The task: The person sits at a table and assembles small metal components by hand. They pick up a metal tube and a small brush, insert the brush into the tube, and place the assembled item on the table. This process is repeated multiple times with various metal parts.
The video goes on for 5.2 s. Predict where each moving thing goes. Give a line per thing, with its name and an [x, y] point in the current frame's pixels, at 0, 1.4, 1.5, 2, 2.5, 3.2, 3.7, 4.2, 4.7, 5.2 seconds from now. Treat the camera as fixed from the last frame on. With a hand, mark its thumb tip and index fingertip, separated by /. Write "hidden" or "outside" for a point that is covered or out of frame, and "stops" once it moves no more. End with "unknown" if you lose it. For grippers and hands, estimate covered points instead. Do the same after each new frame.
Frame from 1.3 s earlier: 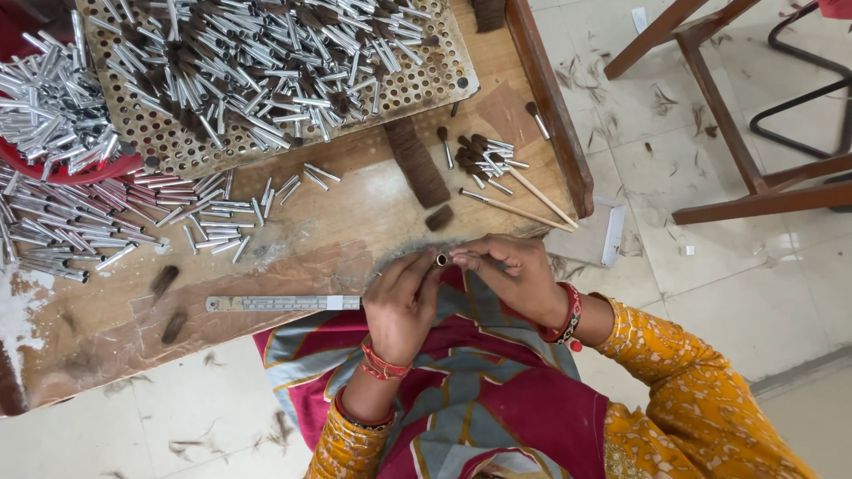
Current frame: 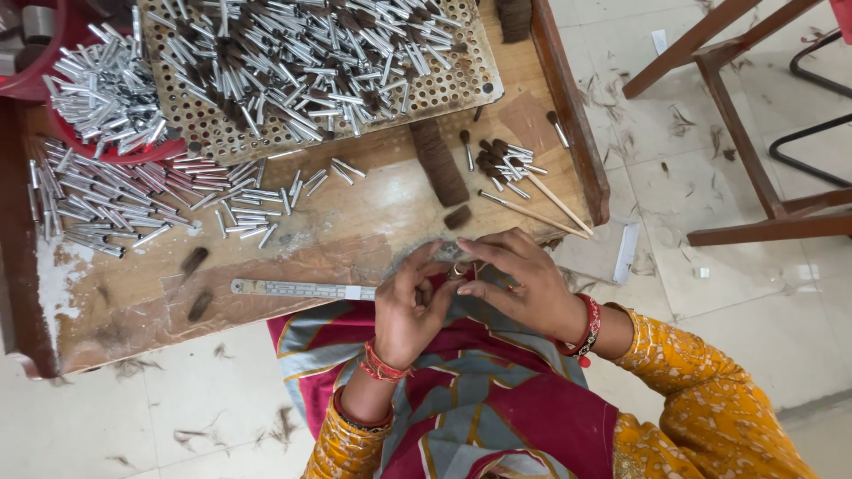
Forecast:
small brass cup mould: [461, 269] [453, 261] [456, 255] [456, 253] [452, 255] stops
left hand: [451, 282]/[433, 240] [280, 255]/[279, 247] [289, 257]/[283, 252] [428, 286]/[416, 278] [452, 274]/[432, 255] [447, 267]/[436, 254] [443, 269]/[437, 253] [447, 270]/[438, 257] [434, 289]/[454, 291] [443, 301]/[450, 301]
right hand: [468, 292]/[460, 248] [455, 271]/[445, 255] [453, 268]/[443, 252] [454, 265]/[445, 249] [466, 264]/[450, 242] [461, 263]/[447, 244] [456, 263]/[443, 241] [455, 253]/[452, 247] [466, 289]/[459, 283] [460, 299]/[453, 288]

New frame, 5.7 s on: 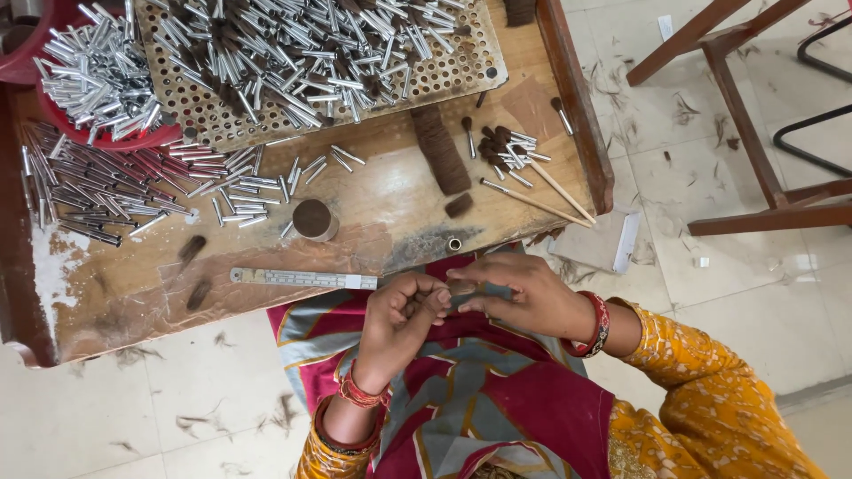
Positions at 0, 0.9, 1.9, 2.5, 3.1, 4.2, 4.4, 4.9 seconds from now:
left hand: [441, 294]/[443, 294] [284, 234]/[279, 227] [437, 289]/[435, 280] [440, 290]/[441, 285] [432, 284]/[430, 278] [435, 294]/[429, 288] [432, 296]/[426, 286] [439, 294]/[435, 291]
right hand: [471, 310]/[455, 277] [481, 293]/[463, 283] [477, 295]/[471, 285] [471, 298]/[465, 286] [464, 294]/[447, 276] [459, 313]/[446, 263] [467, 316]/[454, 276] [473, 307]/[460, 290]

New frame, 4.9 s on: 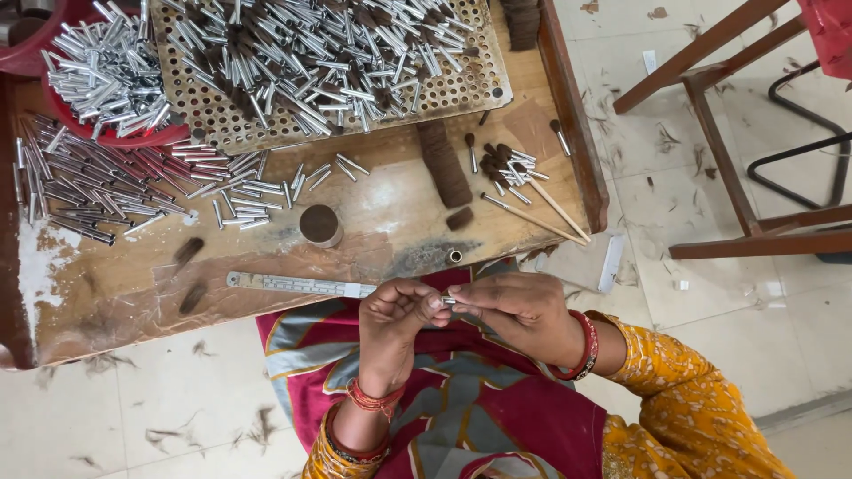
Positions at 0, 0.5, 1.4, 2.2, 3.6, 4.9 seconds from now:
silver metal ferrule tube: [446, 302] [443, 290] [414, 269] [419, 261] [455, 282] [394, 291]
wooden stick with metal tip: [534, 220] [534, 220] [527, 220] [486, 283] [526, 205] [526, 205]
left hand: [434, 297]/[429, 294] [428, 293]/[424, 287] [413, 274]/[414, 263] [418, 267]/[417, 253] [456, 298]/[452, 286] [346, 299]/[335, 283]
right hand: [469, 310]/[458, 293] [458, 323]/[456, 277] [515, 236]/[518, 210] [486, 290]/[465, 273] [460, 280]/[463, 276] [405, 299]/[391, 286]

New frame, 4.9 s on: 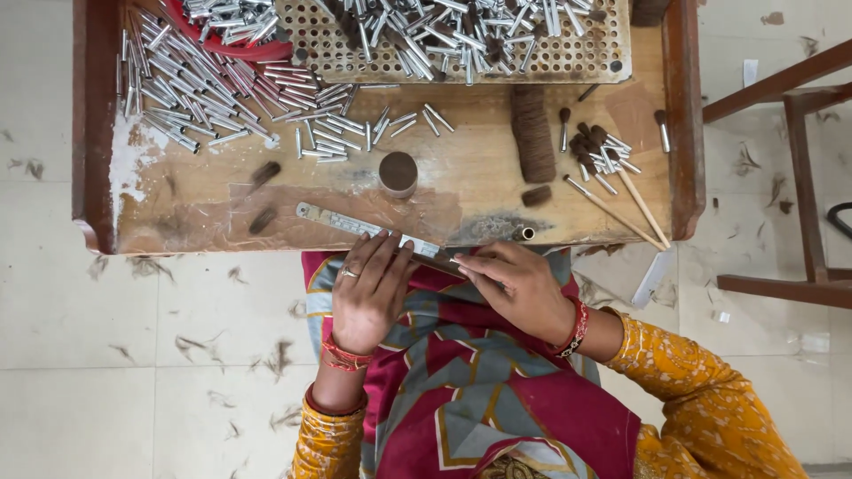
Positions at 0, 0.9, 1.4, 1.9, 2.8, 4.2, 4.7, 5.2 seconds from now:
silver metal ferrule tube: [459, 263] [447, 257] [457, 273] [497, 251] [608, 154] hidden hidden hidden
left hand: [411, 261]/[407, 241] [411, 266]/[411, 244] [449, 281]/[438, 258] [487, 270]/[486, 259] [446, 244]/[447, 230] [430, 247]/[431, 239] stops
right hand: [468, 274]/[458, 258] [455, 271]/[448, 260] [473, 284]/[466, 275] [518, 255]/[511, 243] [594, 167]/[609, 146] [574, 153]/[586, 152] [585, 208]/[597, 193] [513, 253]/[513, 223]

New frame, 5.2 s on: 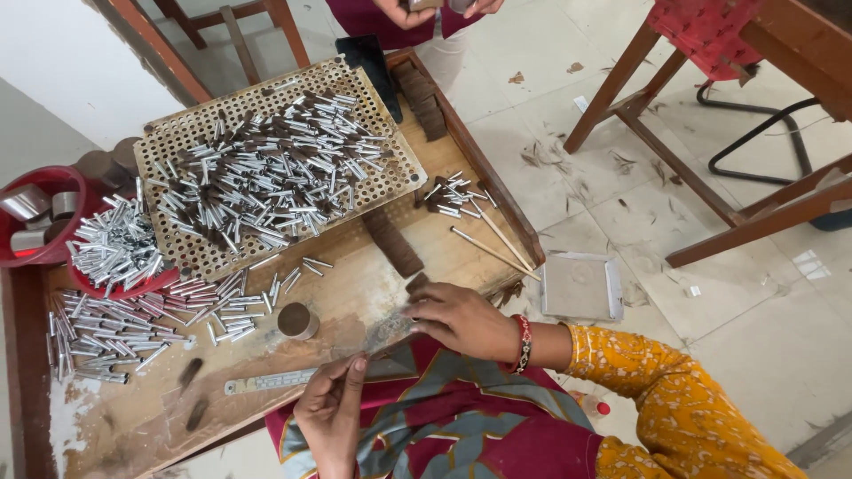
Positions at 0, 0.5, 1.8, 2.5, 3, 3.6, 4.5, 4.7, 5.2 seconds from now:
small brass cup mould: [411, 321] [466, 261] [451, 257] stops
short bundle of brown bristles: [417, 283] [417, 283] [429, 310] [434, 312] [428, 321] [424, 338] [419, 315] [423, 314] [429, 315]
left hand: [358, 368]/[356, 357] [300, 356]/[288, 346] [399, 295]/[395, 283] [419, 308]/[410, 297] [398, 299]/[386, 296] [414, 344]/[408, 330] [386, 319]/[379, 310] [401, 304]/[394, 295] [414, 305]/[407, 295]
right hand: [418, 336]/[406, 312] [462, 272]/[460, 256] [445, 325]/[427, 315] [435, 320]/[430, 314] [438, 325]/[432, 313] [435, 339]/[429, 326] [438, 328]/[418, 310] [440, 327]/[419, 311] [440, 325]/[435, 315]

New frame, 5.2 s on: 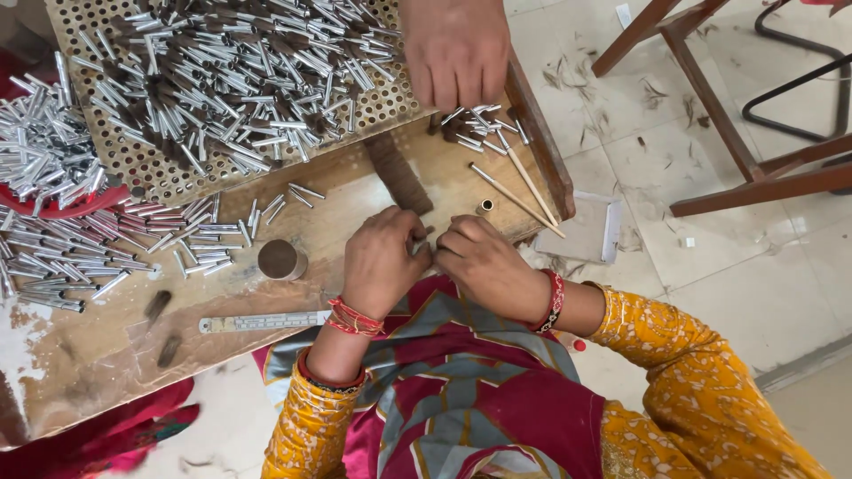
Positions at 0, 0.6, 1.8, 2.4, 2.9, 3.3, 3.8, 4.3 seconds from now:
short bundle of brown bristles: [434, 255] [430, 264] [429, 250] [432, 254] [433, 264] [427, 281] [445, 288] [450, 290]
left hand: [424, 249]/[417, 238] [392, 259]/[381, 251] [419, 240]/[411, 231] [426, 253]/[417, 235] [397, 257]/[385, 251] [423, 292]/[413, 275] [431, 291]/[434, 289] [449, 294]/[454, 293]
right hand: [451, 273]/[447, 262] [454, 283]/[435, 263] [452, 272]/[431, 253] [453, 273]/[443, 263] [456, 283]/[437, 263] [459, 295]/[441, 275] [452, 305]/[442, 272] [466, 295]/[457, 288]

